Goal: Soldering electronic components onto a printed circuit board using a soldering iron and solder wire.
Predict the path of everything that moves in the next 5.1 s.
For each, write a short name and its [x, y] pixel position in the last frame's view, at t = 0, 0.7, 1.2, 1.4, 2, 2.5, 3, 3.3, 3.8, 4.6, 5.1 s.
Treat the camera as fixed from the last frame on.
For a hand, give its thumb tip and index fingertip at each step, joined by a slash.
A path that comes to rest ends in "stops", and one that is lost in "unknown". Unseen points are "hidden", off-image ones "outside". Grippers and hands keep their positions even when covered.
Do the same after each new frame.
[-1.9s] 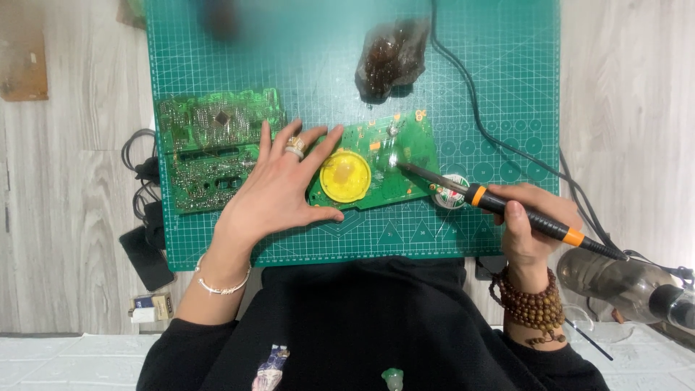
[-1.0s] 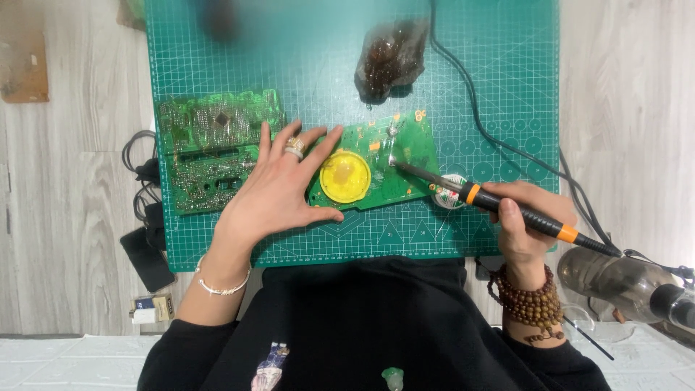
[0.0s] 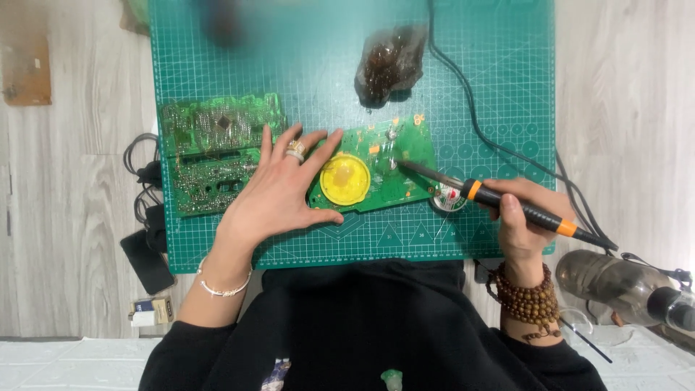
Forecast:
black and orange soldering iron: [497, 200] [490, 184] [477, 181] [480, 180] [481, 189] [487, 181] [485, 189] [487, 190] [491, 190] [508, 211] [514, 206]
left hand: [341, 226]/[339, 131] [343, 220]/[334, 130] [338, 196]/[328, 133] [336, 192]/[328, 134] [338, 196]/[333, 141] [339, 190]/[333, 131] [341, 188]/[335, 130] [343, 191]/[337, 133] [341, 186]/[335, 126] [347, 223]/[339, 139] [344, 224]/[338, 136]
right hand: [505, 194]/[491, 183] [505, 176]/[482, 170] [494, 173]/[473, 171] [497, 172]/[474, 170] [500, 179]/[474, 176] [506, 172]/[480, 170] [501, 180]/[476, 175] [503, 180]/[477, 177] [504, 181]/[480, 178] [528, 210]/[507, 201] [534, 204]/[513, 195]

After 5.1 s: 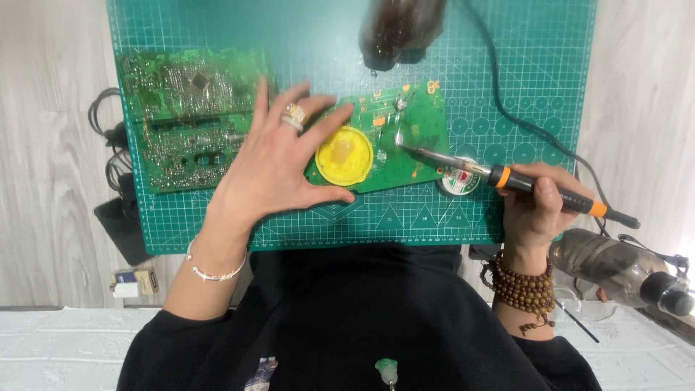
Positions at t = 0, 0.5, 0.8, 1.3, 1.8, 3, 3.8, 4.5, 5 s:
black and orange soldering iron: [523, 184] [530, 174] [528, 168] [525, 172] [520, 172] [543, 166] [529, 183] [532, 179] [531, 177]
left hand: [352, 202]/[349, 109] [357, 195]/[351, 100] [352, 193]/[347, 97] [343, 203]/[345, 100] [349, 216]/[342, 116] [365, 201]/[347, 129] [351, 213]/[355, 113] stops
right hand: [545, 181]/[523, 173] [552, 168]/[529, 163] [549, 159]/[527, 158] [553, 166]/[523, 159] [544, 162]/[515, 158] [581, 160]/[540, 145] [558, 169]/[523, 166] stops

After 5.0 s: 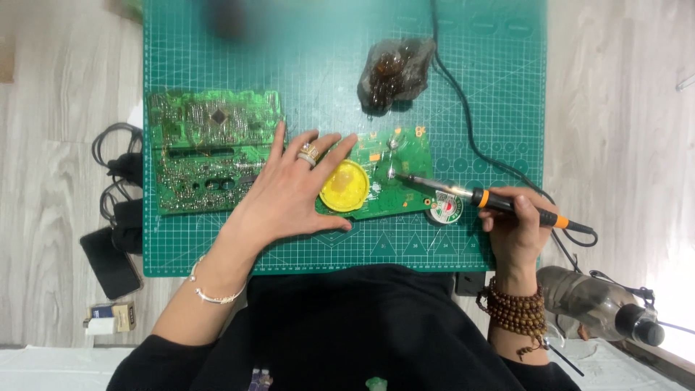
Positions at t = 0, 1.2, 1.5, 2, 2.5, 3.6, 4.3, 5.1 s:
right hand: [525, 194]/[496, 189] [519, 200]/[501, 193] [520, 201]/[503, 192] [512, 201]/[496, 194] [514, 204]/[496, 197] [511, 201]/[491, 196] [516, 202]/[496, 195] [521, 199]/[499, 194]

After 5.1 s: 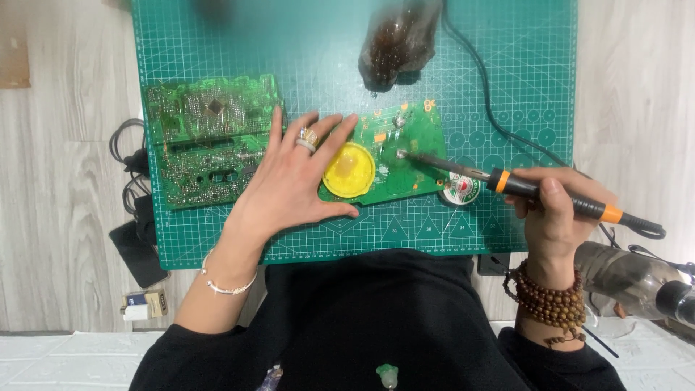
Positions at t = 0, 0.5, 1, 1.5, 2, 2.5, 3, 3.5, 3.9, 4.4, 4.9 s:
black and orange soldering iron: [528, 190] [526, 189] [529, 193] [526, 193] [521, 193] [516, 201] stops
right hand: [548, 181]/[523, 175] [547, 181]/[522, 175] [551, 183]/[524, 177] [548, 183]/[521, 177] [540, 185]/[516, 177] [537, 192]/[512, 183] stops

